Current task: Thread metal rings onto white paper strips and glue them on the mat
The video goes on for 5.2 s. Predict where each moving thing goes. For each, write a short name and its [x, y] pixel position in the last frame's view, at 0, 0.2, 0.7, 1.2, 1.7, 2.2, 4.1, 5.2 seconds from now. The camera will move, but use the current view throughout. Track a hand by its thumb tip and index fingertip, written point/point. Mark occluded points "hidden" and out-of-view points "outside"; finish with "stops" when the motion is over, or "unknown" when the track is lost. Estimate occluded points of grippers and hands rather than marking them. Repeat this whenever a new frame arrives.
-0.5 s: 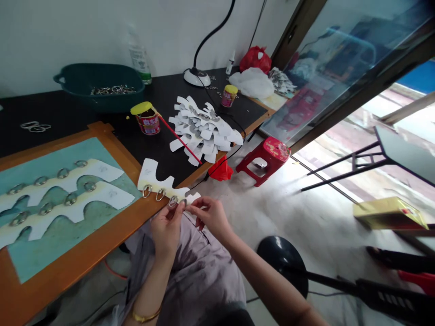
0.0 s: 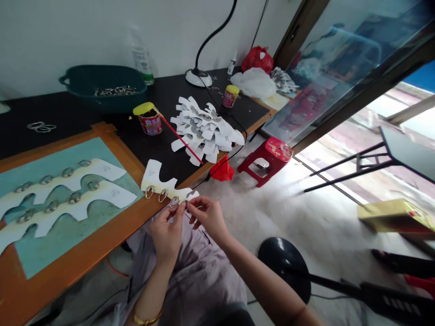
right hand: [185, 204]/[188, 208] [185, 205]/[187, 208] [187, 205]/[191, 208] [186, 203]/[189, 209] [186, 210]/[187, 212] [195, 199]/[196, 209] [186, 208]/[193, 213] [188, 204]/[192, 211]

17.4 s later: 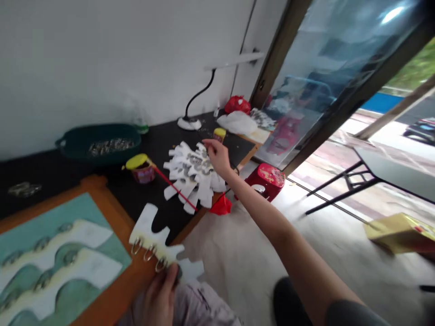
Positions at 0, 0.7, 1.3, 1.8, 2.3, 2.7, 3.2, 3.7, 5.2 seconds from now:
right hand: [210, 150]/[201, 145] [193, 240]/[186, 233] [178, 271]/[170, 253] [204, 181]/[194, 179] [198, 185]/[194, 188] [201, 184]/[194, 188] [201, 184]/[190, 184] [209, 211]/[196, 207] unknown

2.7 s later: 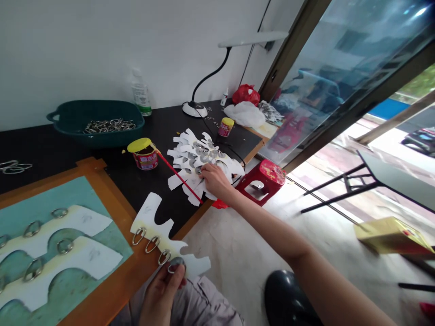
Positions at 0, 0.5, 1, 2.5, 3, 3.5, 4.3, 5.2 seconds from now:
white paper strip with metal rings: [163, 238] [164, 238] [163, 240] hidden hidden [162, 245] [155, 253] [146, 263]
right hand: [207, 177]/[199, 181] [207, 176]/[195, 176] [218, 206]/[204, 201] unknown

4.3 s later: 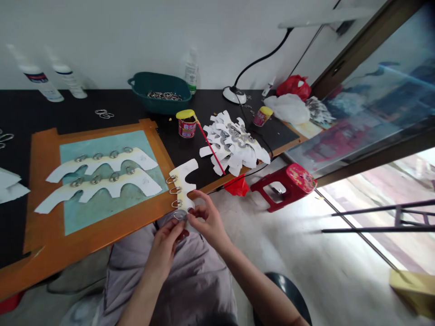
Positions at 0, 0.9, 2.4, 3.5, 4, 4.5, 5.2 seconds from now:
white paper strip with metal rings: [184, 192] [179, 192] [185, 198] [190, 202] [190, 204] [193, 206] [165, 190]
left hand: [186, 221]/[183, 222] [179, 224]/[174, 232] [174, 225]/[176, 225] [190, 229]/[191, 228] [193, 230]/[194, 230] [190, 216]/[188, 213] [167, 193]/[169, 182]
right hand: [187, 215]/[193, 192] [184, 225]/[164, 233] [185, 229]/[169, 231] [189, 227]/[207, 198] unknown

